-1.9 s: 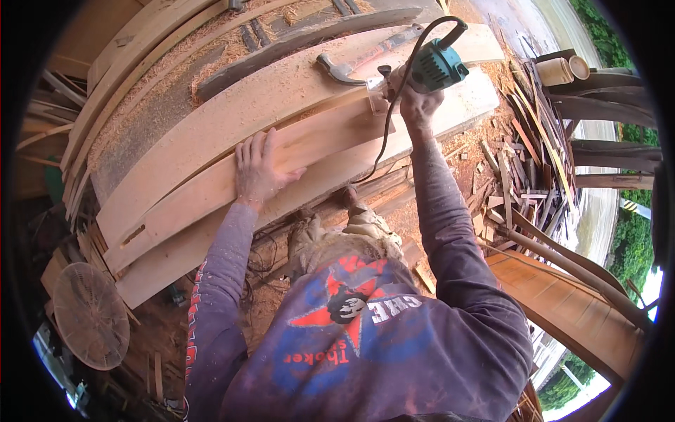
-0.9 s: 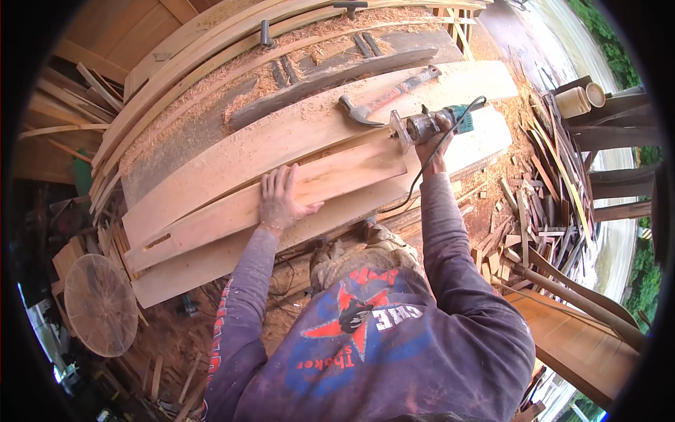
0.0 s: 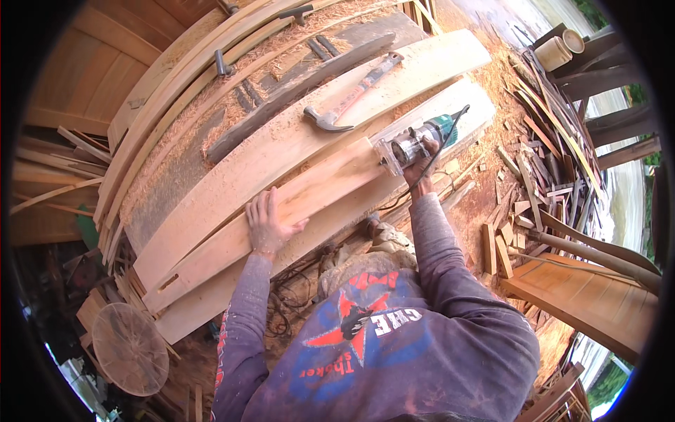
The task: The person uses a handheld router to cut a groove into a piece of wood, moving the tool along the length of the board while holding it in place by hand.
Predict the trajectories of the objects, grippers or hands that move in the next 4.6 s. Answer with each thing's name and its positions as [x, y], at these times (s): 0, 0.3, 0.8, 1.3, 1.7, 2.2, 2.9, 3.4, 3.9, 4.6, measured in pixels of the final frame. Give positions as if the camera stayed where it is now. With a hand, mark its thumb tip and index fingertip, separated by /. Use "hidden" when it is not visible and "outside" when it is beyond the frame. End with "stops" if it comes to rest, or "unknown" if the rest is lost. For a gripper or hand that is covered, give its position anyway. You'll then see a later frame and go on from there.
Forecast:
teal corded trim router: [420, 142] [415, 134] [401, 116] [398, 115] [406, 118] [414, 127] [459, 165] [415, 155] [395, 111] [446, 201]
short wooden plank with slot: [264, 216] [264, 213] [271, 213] [277, 214] [264, 217] [257, 221] [256, 223] [243, 235] [243, 234] [248, 228]
right hand: [427, 138]/[412, 131] [422, 131]/[406, 124] [402, 115]/[391, 110] [398, 110]/[389, 107] [412, 114]/[400, 108] [421, 123]/[406, 116] [449, 168]/[448, 143] [388, 158]/[392, 147] [370, 121]/[377, 110] [420, 203]/[428, 193]

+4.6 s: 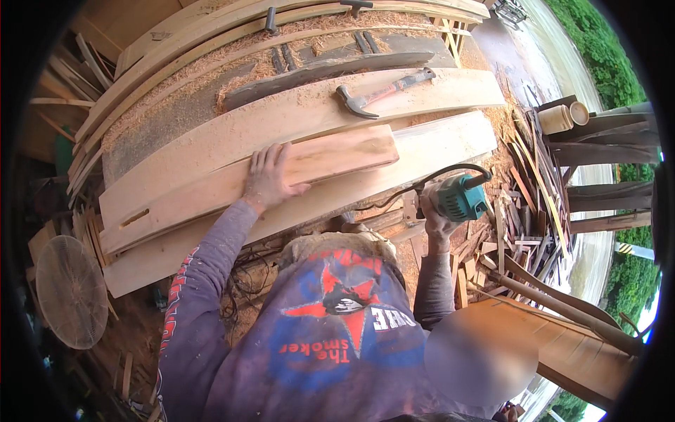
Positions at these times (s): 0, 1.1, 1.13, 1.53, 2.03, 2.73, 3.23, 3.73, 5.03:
teal corded trim router: [451, 200] [494, 205] [494, 201] [513, 192] [522, 208] [402, 63] [110, 210] [107, 246] [118, 265]
short wooden plank with slot: [249, 177] [209, 182] [209, 181] [219, 208] [228, 202] [247, 219] [172, 266] [176, 255] [173, 268]
left hand: [302, 189]/[286, 143] [212, 213]/[205, 166] [212, 213]/[206, 166] [230, 217]/[229, 176] [202, 235]/[198, 187] [263, 221]/[249, 199] [158, 276]/[136, 297] [158, 257]/[133, 271] [159, 263]/[143, 276]
right hand: [426, 197]/[437, 188] [461, 178]/[492, 169] [459, 175]/[490, 166] [421, 152]/[450, 135] [398, 148]/[424, 126] [261, 121]/[267, 81] [116, 232]/[104, 213] [117, 258]/[115, 255] [132, 282]/[121, 266]

